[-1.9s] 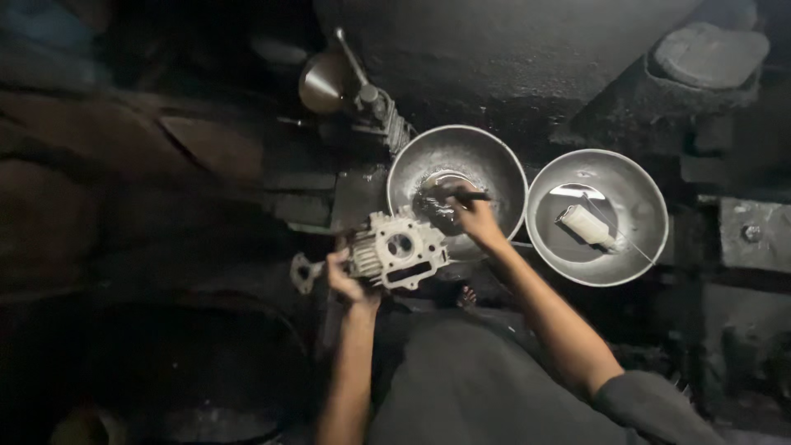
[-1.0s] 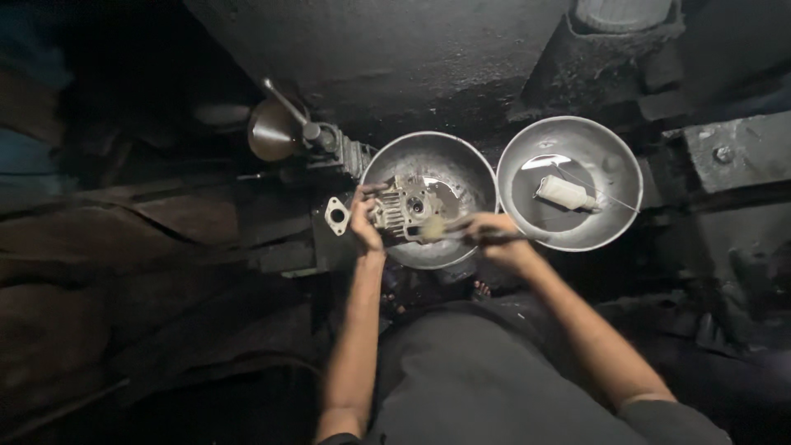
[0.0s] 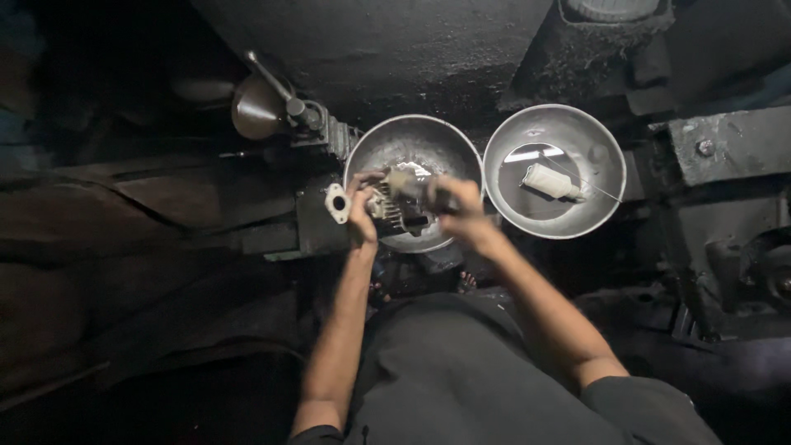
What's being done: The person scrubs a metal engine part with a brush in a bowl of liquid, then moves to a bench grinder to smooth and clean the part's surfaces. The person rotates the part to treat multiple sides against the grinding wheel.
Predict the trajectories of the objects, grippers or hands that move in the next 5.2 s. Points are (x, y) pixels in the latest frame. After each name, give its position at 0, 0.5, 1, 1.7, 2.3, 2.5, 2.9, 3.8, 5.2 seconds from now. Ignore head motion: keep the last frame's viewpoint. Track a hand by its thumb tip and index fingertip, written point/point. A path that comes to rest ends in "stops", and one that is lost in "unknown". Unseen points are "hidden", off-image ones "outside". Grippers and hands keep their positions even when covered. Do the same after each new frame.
finned metal engine cylinder head: (393, 205) (384, 198) (387, 195) (378, 187) (402, 206) (391, 191) (392, 201) (390, 199) (398, 215)
dark-handled cleaning brush: (428, 192) (509, 176) (452, 192) (466, 197) (471, 181) (445, 184) (447, 150) (458, 140) (463, 143)
left hand: (367, 193)/(378, 177) (326, 202)/(348, 181) (334, 196)/(351, 183) (331, 197)/(343, 180) (346, 208)/(372, 184) (333, 201)/(352, 180) (348, 200)/(358, 205) (341, 199)/(347, 208) (346, 221)/(349, 229)
right hand: (442, 217)/(436, 203) (494, 182)/(494, 175) (450, 212)/(435, 199) (451, 204)/(462, 200) (446, 184)/(458, 175) (425, 203)/(424, 190) (427, 165)/(434, 155) (459, 160)/(444, 149) (458, 161)/(455, 144)

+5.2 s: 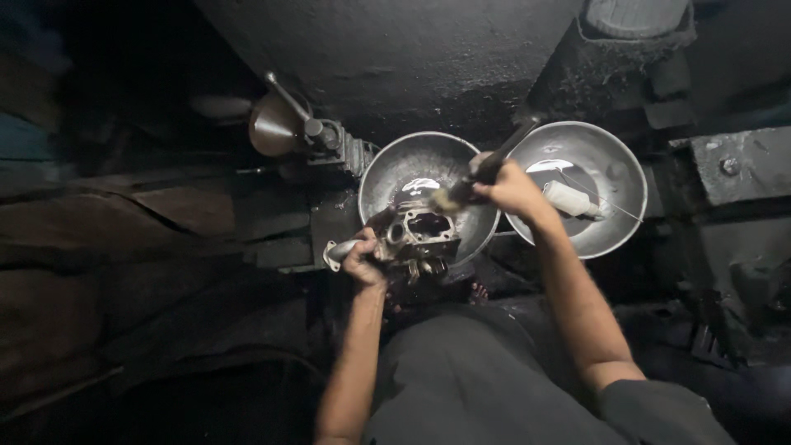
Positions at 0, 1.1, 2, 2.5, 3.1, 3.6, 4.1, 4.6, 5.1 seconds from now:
finned metal engine cylinder head: (420, 239) (407, 231) (397, 233) (402, 227) (387, 245) (435, 291) (598, 397) outside (691, 437)
dark-handled cleaning brush: (484, 168) (481, 180) (488, 184) (510, 167) (470, 224) (471, 251) (446, 243) stops
left hand: (369, 245)/(371, 252) (345, 247)/(351, 251) (340, 250)/(350, 234) (345, 243)/(350, 242) (333, 259)/(335, 266) (366, 262)/(371, 272) (553, 327)/(573, 344) (680, 428)/(685, 417) (630, 384)/(636, 378)
right hand: (481, 186)/(477, 169) (479, 180)/(484, 166) (504, 180)/(506, 172) (476, 183)/(487, 165) (482, 226)/(482, 211) (507, 300)/(520, 281) (688, 429)/(643, 368) outside outside/(724, 433)

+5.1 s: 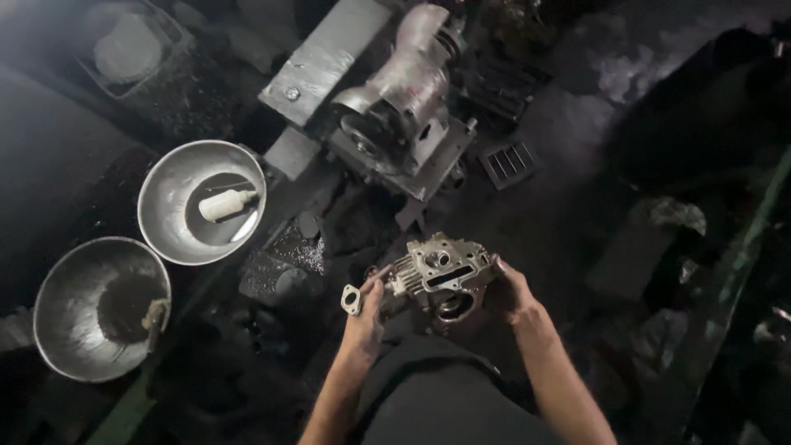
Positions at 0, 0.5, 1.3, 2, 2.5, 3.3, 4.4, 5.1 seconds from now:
finned metal engine cylinder head: (442, 277) (407, 231) (434, 226) (408, 212) (417, 208) (420, 215) (433, 214) (432, 215)
left hand: (380, 284)/(390, 272) (364, 248)/(361, 231) (385, 217)/(387, 215) (370, 226)/(369, 223) (377, 212)/(377, 211) (368, 210)/(374, 208) (387, 203)/(388, 200) (385, 198)/(390, 199)
right hand: (499, 253)/(464, 251) (452, 200)/(425, 211) (494, 215)/(468, 213) (444, 171)/(409, 187) (450, 162)/(420, 172) (473, 201)/(448, 200) (477, 195)/(452, 194) (478, 192)/(451, 194)

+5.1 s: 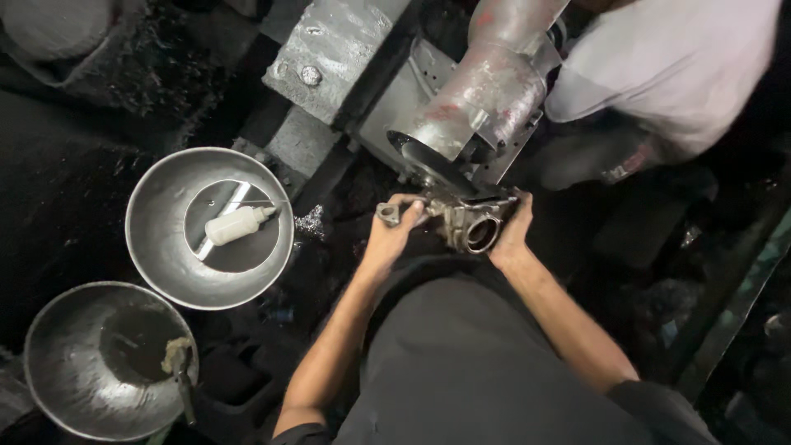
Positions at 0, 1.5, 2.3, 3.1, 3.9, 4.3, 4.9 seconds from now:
finned metal engine cylinder head: (471, 220) (454, 223) (446, 218) (480, 211) (551, 216) (467, 268) (471, 217)
left hand: (420, 205)/(424, 203) (408, 240)/(408, 231) (408, 231)/(408, 223) (434, 212)/(436, 206) (488, 296)/(500, 268) (433, 233)/(468, 222) (465, 212)/(439, 190)
right hand: (521, 190)/(487, 187) (506, 195)/(469, 191) (498, 173)/(458, 173) (523, 173)/(487, 171) (597, 180)/(547, 174) (506, 211)/(470, 227) (489, 212)/(501, 180)

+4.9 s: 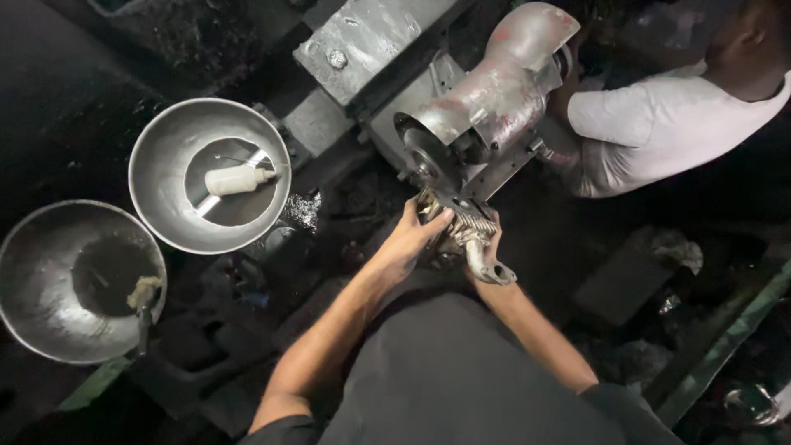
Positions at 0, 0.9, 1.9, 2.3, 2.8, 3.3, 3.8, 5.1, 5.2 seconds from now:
finned metal engine cylinder head: (457, 222) (444, 221) (438, 220) (452, 221) (431, 214) (484, 233) (435, 258) (460, 233) (467, 238)
left hand: (451, 212)/(432, 192) (439, 221)/(413, 195) (432, 227)/(402, 200) (444, 213)/(422, 198) (426, 218)/(395, 191) (481, 249)/(454, 212) (404, 216)/(440, 222) (461, 239)/(421, 208) (465, 245)/(428, 214)
right hand: (475, 221)/(492, 198) (471, 200)/(445, 199) (455, 197)/(434, 195) (467, 203)/(449, 200) (439, 198)/(420, 196) (501, 218)/(479, 211) (475, 263)/(465, 236) (504, 240)/(481, 230) (508, 244)/(487, 234)

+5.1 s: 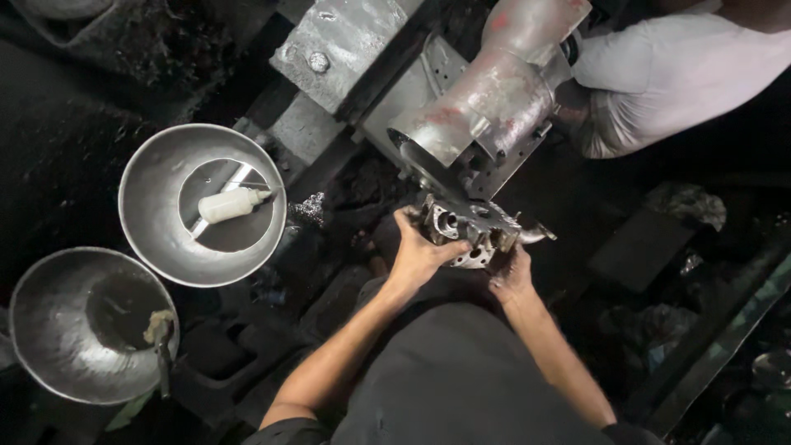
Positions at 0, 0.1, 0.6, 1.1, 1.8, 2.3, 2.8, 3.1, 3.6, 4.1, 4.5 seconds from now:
finned metal engine cylinder head: (467, 230) (476, 235) (458, 235) (423, 215) (451, 221) (443, 215) (459, 226) (452, 234) (450, 229) (457, 225) (546, 266)
left hand: (469, 241)/(424, 210) (474, 247)/(431, 215) (460, 263)/(414, 227) (427, 230)/(379, 209) (453, 235)/(409, 210) (439, 224)/(399, 204) (434, 225)/(425, 203) (430, 236)/(420, 212) (448, 230)/(411, 211) (456, 225)/(424, 212) (488, 267)/(478, 244)
right hand: (515, 231)/(489, 221) (519, 234)/(496, 224) (504, 239)/(483, 223) (467, 204)/(437, 201) (494, 212)/(467, 205) (484, 202)/(461, 200) (500, 221)/(483, 214) (503, 231)/(482, 224) (498, 219)/(481, 218) (499, 213)/(481, 210) (573, 319)/(563, 271)

